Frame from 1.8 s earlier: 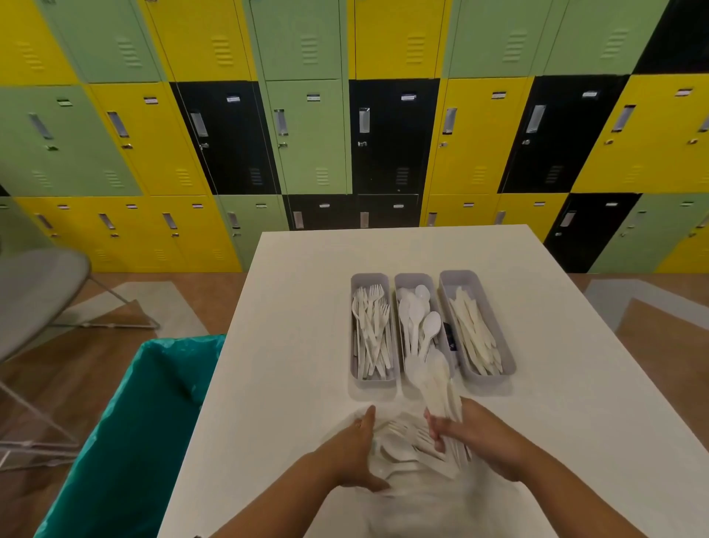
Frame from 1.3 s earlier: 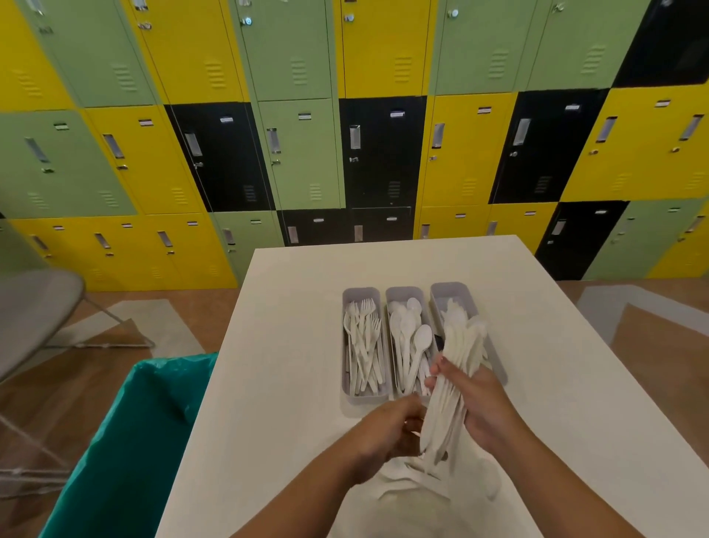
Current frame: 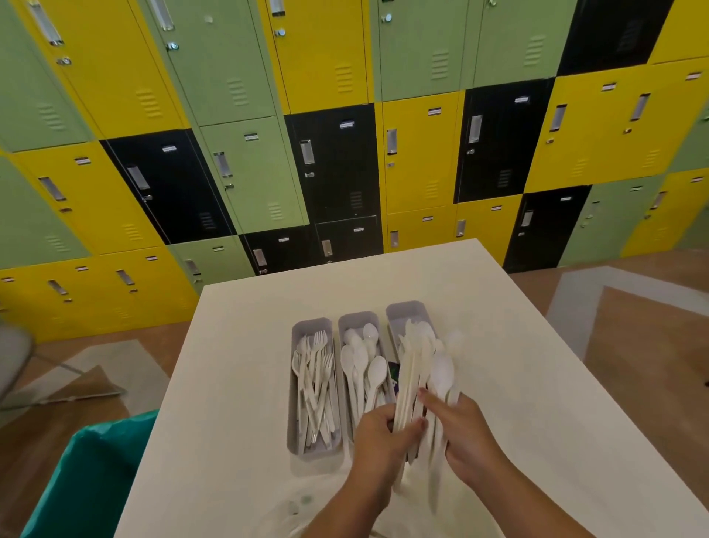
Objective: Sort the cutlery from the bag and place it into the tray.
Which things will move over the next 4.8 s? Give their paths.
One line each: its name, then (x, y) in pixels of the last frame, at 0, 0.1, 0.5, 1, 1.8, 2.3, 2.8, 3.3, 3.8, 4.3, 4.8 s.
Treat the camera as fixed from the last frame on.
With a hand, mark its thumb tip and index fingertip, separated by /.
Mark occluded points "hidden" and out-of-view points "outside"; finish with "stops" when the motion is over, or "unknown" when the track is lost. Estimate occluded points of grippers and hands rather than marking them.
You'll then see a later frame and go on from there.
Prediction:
bunch of white plastic knives and spoons: (423, 388) (429, 384) (470, 384) (479, 386) (452, 394) (419, 414) (385, 404) (394, 398) (392, 392) (426, 392) (429, 394)
few white plastic spoons: hidden hidden hidden hidden (372, 329) (387, 345) (355, 346) (330, 358) (326, 331) (359, 355) hidden
left hand: (422, 421)/(427, 425) (421, 412)/(429, 406) (410, 372)/(423, 380) (421, 369)/(435, 363) (374, 316)/(384, 319) (415, 372)/(407, 356) (364, 346)/(366, 355) (356, 336)/(350, 346) (343, 317)/(343, 325) (363, 357)/(362, 357) (422, 371)/(417, 366)
right hand: (420, 392)/(412, 382) (425, 384)/(417, 374) (453, 375)/(445, 367) (460, 374)/(451, 365) (426, 392)/(420, 401) (397, 406)/(388, 412) (363, 409)/(361, 416) (375, 410)/(367, 415) (381, 405)/(373, 413) (405, 398)/(399, 403) (413, 377)/(400, 370)

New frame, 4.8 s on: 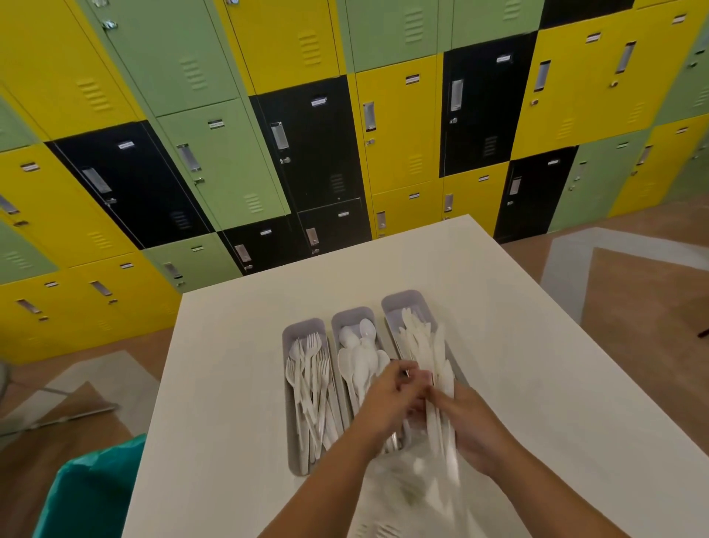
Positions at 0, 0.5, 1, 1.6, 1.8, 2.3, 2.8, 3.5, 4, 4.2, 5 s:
translucent plastic bag: (408, 505) (408, 505) (408, 505) (408, 505) (408, 505) outside outside outside (386, 527) stops
bunch of white plastic knives and spoons: (439, 399) (431, 377) (426, 356) hidden hidden hidden hidden hidden hidden hidden hidden
bunch of white plastic forks and spoons: hidden hidden hidden outside outside outside outside (389, 523) (415, 474) (425, 456) (422, 379)
left hand: (428, 374)/(421, 367) (410, 359)/(419, 356) (408, 346)/(416, 337) (382, 400)/(399, 384) (354, 451)/(368, 447) outside/(349, 512) outside/(342, 478) outside/(334, 484) (429, 513)/(421, 489) (431, 475)/(444, 493) (395, 353)/(401, 353)
right hand: (419, 382)/(404, 374) (423, 377)/(405, 369) (430, 331)/(421, 308) (390, 433)/(379, 416) (366, 516)/(354, 507) outside/(371, 501) outside/(366, 488) outside/(385, 502) (388, 460)/(383, 463) (402, 434)/(390, 437) (400, 396)/(391, 400)

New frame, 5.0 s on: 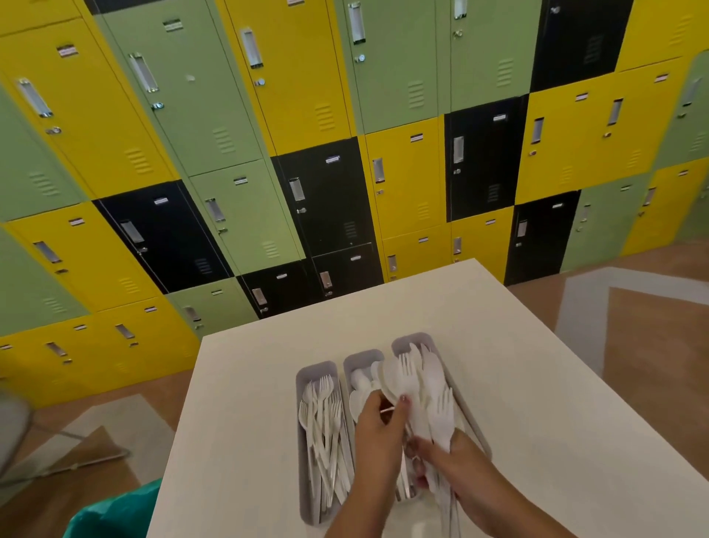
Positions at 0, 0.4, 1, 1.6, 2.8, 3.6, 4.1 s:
bunch of white plastic forks and spoons: (430, 422) (435, 425) (445, 433) (430, 434) (380, 447) (393, 436) (397, 442)
pair of white plastic spoons: (391, 388) (366, 372) (383, 420) hidden hidden hidden hidden
left hand: (403, 394)/(408, 395) (367, 366)/(374, 366) (380, 413)/(375, 405) (392, 382)/(398, 388) (358, 425)/(368, 436) (324, 402)/(315, 386) (360, 372)/(374, 375)
right hand: (409, 438)/(400, 442) (411, 433)/(402, 437) (425, 418)/(413, 415) (402, 432)/(398, 442) (366, 431)/(368, 418) (375, 416)/(367, 411) (375, 425)/(366, 443)

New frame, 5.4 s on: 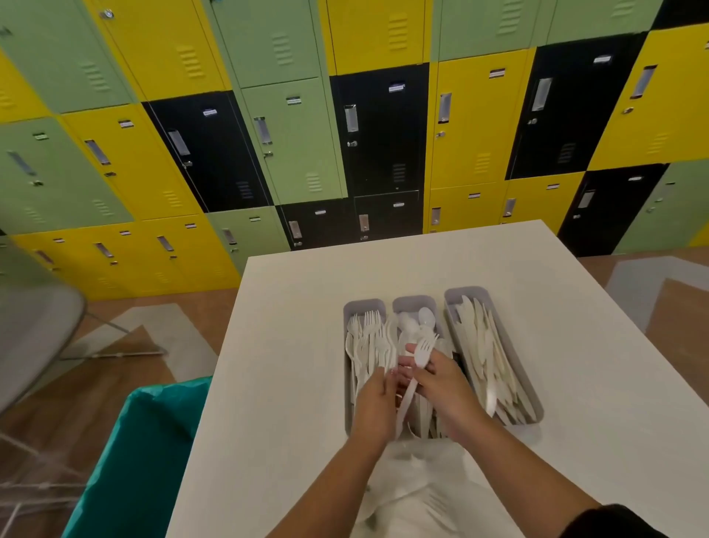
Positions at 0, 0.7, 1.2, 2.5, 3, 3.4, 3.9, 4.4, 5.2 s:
translucent plastic bag: (415, 494) (415, 494) outside outside outside outside outside outside (417, 509)
bunch of white plastic forks and spoons: (414, 377) (379, 369) hidden hidden hidden hidden hidden hidden hidden
bunch of mixed white plastic cutlery: hidden hidden hidden hidden (417, 525) outside outside outside outside
left hand: (389, 366)/(405, 381) (364, 383)/(360, 358) (399, 497)/(396, 471) (393, 512)/(391, 494) outside/(376, 477) outside/(372, 486) outside/(368, 497) outside/(370, 497) outside/(374, 489)
right hand: (410, 365)/(402, 344) (388, 364)/(383, 347) (401, 519)/(392, 486) (414, 526)/(396, 489) (425, 495)/(436, 506) outside/(402, 501) outside/(405, 514) outside/(420, 501) outside

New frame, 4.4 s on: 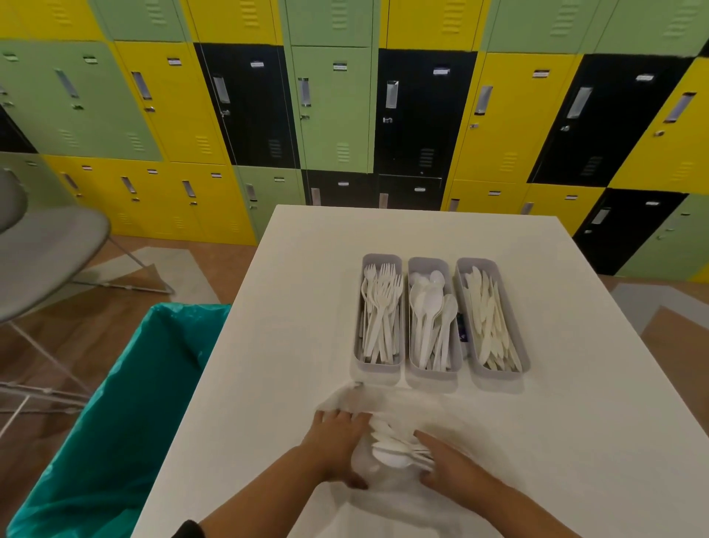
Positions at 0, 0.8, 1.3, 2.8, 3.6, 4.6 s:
translucent plastic bag: (399, 460) (401, 436) (405, 438) (410, 470) stops
bunch of mixed white plastic cutlery: (399, 446) (425, 462) (461, 378) (509, 349) (539, 331) (538, 315)
left hand: (366, 483)/(366, 411) (369, 477)/(370, 405) (365, 447)/(372, 392) (506, 357)/(514, 374) (509, 347)/(510, 345) (507, 301)/(497, 293)
right hand: (416, 468)/(409, 420) (416, 478)/(402, 461) (431, 397)/(435, 385) (503, 325)/(486, 328) (525, 325)/(518, 319) (524, 311)/(526, 310)

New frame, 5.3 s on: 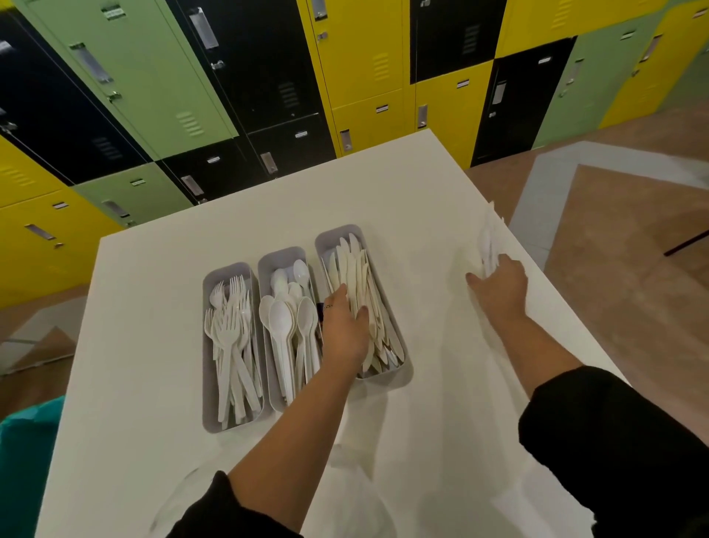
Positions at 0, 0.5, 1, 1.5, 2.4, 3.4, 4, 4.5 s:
bunch of mixed white plastic cutlery: (490, 246) (454, 263) (362, 283) (316, 317) (324, 311) (319, 316) (298, 326) (298, 322)
stacked white plastic spoons: hidden hidden hidden hidden (262, 311) (282, 345) (268, 341) (270, 346)
left hand: (362, 303)/(344, 281) (383, 318)/(366, 303) (334, 291)/(346, 285) (319, 306)/(317, 295) (249, 298)/(257, 289) (295, 356)/(274, 302) (287, 339)/(277, 308) (306, 394)/(321, 384)
right hand: (467, 276)/(488, 270) (460, 294)/(472, 292) (356, 312)/(353, 314) (307, 340)/(301, 341) (324, 328)/(309, 345) (320, 329)/(313, 346) (303, 337)/(293, 337) (302, 332)/(299, 333)

